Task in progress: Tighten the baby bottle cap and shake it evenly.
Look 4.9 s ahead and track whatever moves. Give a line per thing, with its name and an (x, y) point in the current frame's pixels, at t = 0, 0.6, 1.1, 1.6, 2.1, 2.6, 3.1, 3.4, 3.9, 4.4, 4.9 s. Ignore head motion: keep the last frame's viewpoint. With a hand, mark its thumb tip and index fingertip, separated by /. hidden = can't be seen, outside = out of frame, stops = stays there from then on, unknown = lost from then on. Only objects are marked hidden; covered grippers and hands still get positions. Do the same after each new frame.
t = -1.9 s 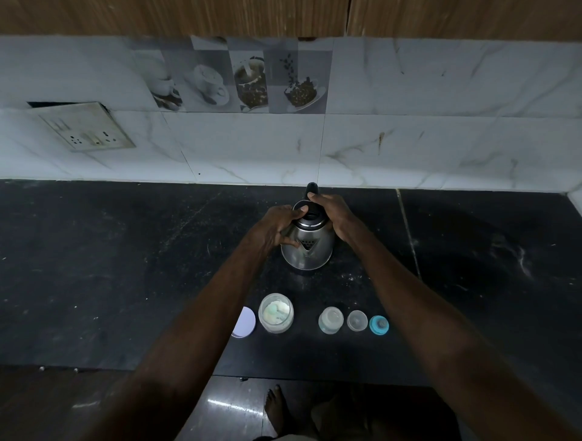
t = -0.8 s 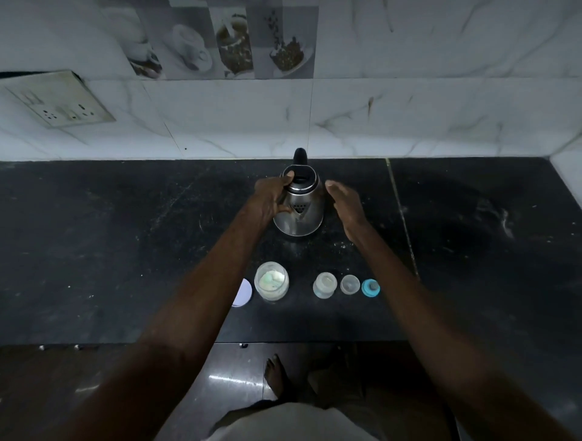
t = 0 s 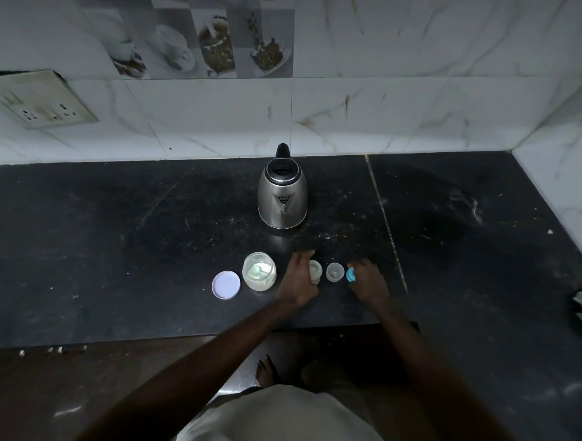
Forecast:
blue screw ring with nipple: (351, 275) (318, 261) (311, 268) stops
left hand: (312, 290)/(312, 254) (320, 285)/(310, 265) stops
right hand: (355, 283)/(351, 264) (323, 272)/(316, 252) (316, 275)/(309, 263) (312, 274)/(312, 258) (318, 275)/(306, 265) (308, 271)/(317, 257) (318, 268)/(311, 261) (312, 272)/(319, 258) (314, 271)/(316, 264) (312, 274)/(317, 258) (308, 270)/(319, 260)

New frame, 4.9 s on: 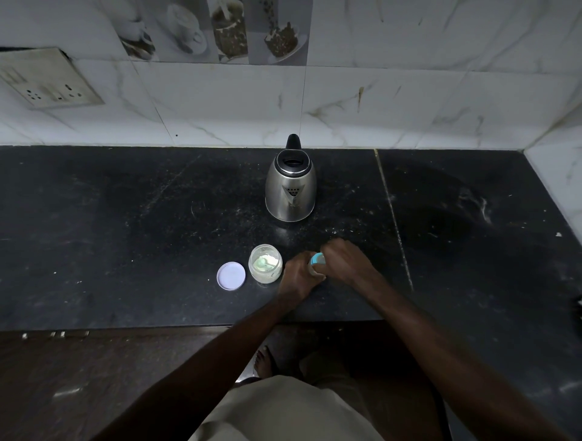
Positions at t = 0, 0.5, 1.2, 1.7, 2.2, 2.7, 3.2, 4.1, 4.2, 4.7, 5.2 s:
clear dome bottle cover: hidden hidden hidden hidden hidden hidden (336, 265) (326, 238) (326, 239) (324, 259) (322, 260)
right hand: (316, 264)/(327, 255) (316, 267)/(316, 254) (316, 266)/(325, 254) (316, 264)/(321, 251) (313, 264)/(325, 253) (321, 263)/(336, 253) (332, 271)/(337, 264) (323, 247)/(330, 227) (325, 248)/(332, 231) (329, 270)/(323, 246) (326, 272)/(318, 251)

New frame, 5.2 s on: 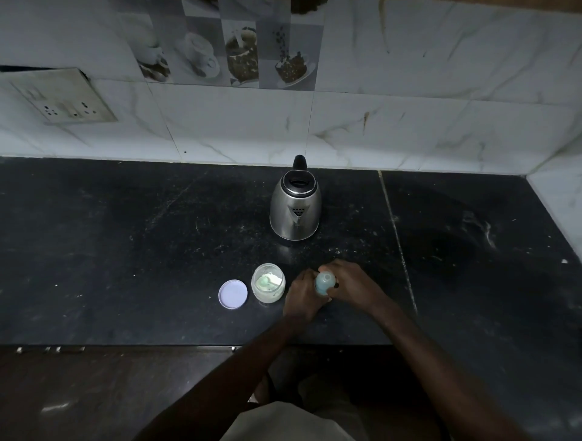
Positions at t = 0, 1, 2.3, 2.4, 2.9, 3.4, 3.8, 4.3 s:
clear baby bottle: (322, 293) hidden hidden hidden (319, 293) (320, 292) (322, 287) (320, 276)
blue screw ring with nipple: (324, 286) (320, 287) (323, 285) (323, 287) (322, 285) (323, 283) (324, 267) (329, 262)
clear dome bottle cover: (326, 281) (321, 282) (324, 281) (325, 280) (324, 281) (324, 278) (326, 256) (333, 252)
left hand: (332, 295)/(319, 280) (333, 292)/(317, 279) (335, 295)/(318, 279) (335, 292)/(318, 279) (332, 296)/(315, 279) (330, 293)/(316, 283) (331, 292)/(318, 265) (334, 286)/(320, 258)
right hand: (329, 294)/(322, 272) (326, 288)/(323, 277) (322, 283)/(330, 275) (318, 278)/(335, 275) (335, 260)/(335, 260) (326, 294)/(324, 261) (323, 272)/(326, 243) (319, 261)/(334, 247)

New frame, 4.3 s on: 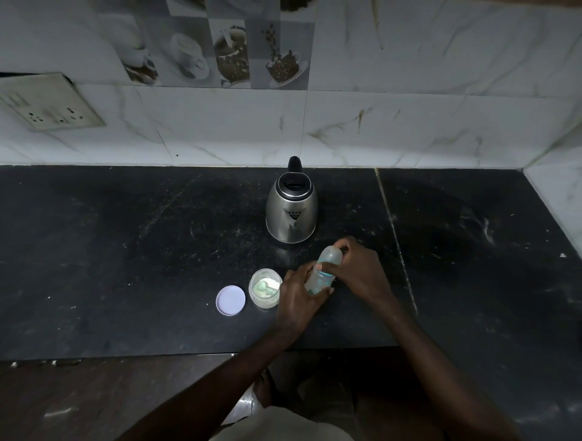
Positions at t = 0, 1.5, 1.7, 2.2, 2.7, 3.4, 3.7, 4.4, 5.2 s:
clear baby bottle: (318, 281) (320, 255) (319, 257) (334, 245) (353, 237) (320, 268) (319, 272) (333, 252) (337, 260)
blue screw ring with nipple: (327, 266) (330, 233) (332, 235) (361, 230) (387, 223) (337, 248) (333, 250) (352, 232) (354, 237)
clear dome bottle cover: (331, 256) (334, 220) (339, 223) (374, 222) (402, 218) (345, 239) (340, 239) (362, 220) (363, 225)
left hand: (333, 291)/(318, 263) (278, 230)/(306, 234) (279, 235)/(308, 238) (286, 237)/(316, 239) (288, 238)/(319, 239) (295, 239)/(322, 243) (294, 240)/(324, 247) (293, 230)/(325, 236) (298, 233)/(331, 239)
right hand: (317, 267)/(332, 251) (308, 255)/(340, 200) (309, 253)/(347, 203) (322, 244)/(372, 205) (343, 235)/(401, 204) (314, 271)/(351, 223) (316, 275)/(343, 220) (324, 253)/(370, 205) (327, 253)/(370, 206)

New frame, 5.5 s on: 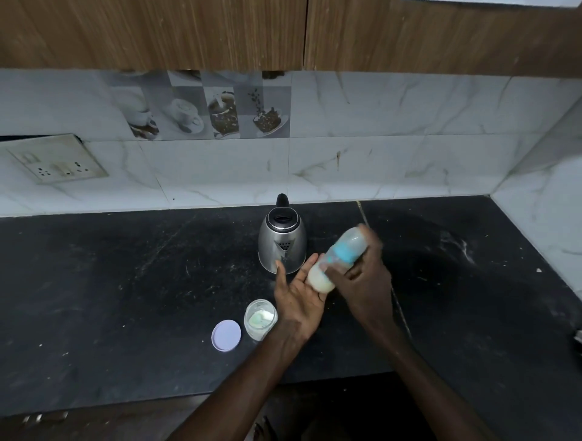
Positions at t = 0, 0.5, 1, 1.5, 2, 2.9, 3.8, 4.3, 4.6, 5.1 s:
clear baby bottle: (328, 272) (319, 285) (314, 288) (335, 260) (314, 289) (323, 284) (311, 284) (316, 275) (325, 273) (337, 258)
blue screw ring with nipple: (345, 252) (332, 263) (327, 266) (355, 241) (326, 265) (342, 263) (320, 261) (335, 255) (346, 254) (361, 244)
clear dome bottle cover: (354, 241) (339, 252) (335, 254) (366, 230) (332, 254) (352, 254) (325, 248) (346, 244) (358, 243) (375, 237)
right hand: (324, 267)/(361, 226) (312, 276)/(345, 234) (311, 282)/(346, 238) (332, 257)/(375, 215) (309, 289)/(333, 238) (323, 273)/(361, 241) (313, 286)/(325, 231) (316, 278)/(346, 226) (324, 267)/(362, 228) (332, 254)/(377, 222)

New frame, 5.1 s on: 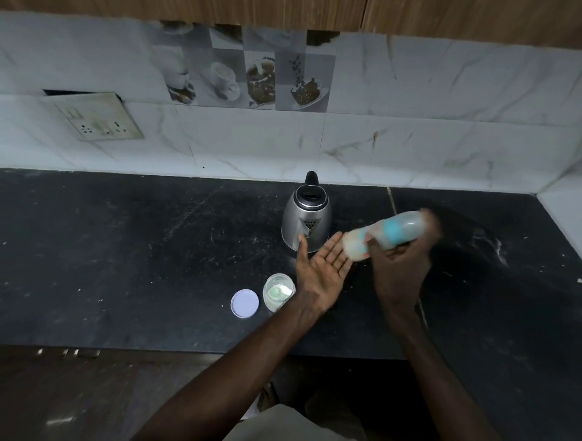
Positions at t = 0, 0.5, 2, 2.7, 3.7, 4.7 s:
clear baby bottle: (366, 242) (375, 232) (363, 252) (348, 255) (338, 265) (347, 257)
blue screw ring with nipple: (394, 230) (409, 222) (393, 244) (373, 239) (356, 245) (367, 239)
clear dome bottle cover: (410, 225) (426, 217) (412, 239) (388, 230) (365, 235) (379, 229)
right hand: (362, 237)/(414, 209) (377, 226)/(431, 205) (360, 246)/(419, 220) (348, 246)/(399, 215) (338, 256)/(381, 217) (347, 249)/(392, 212)

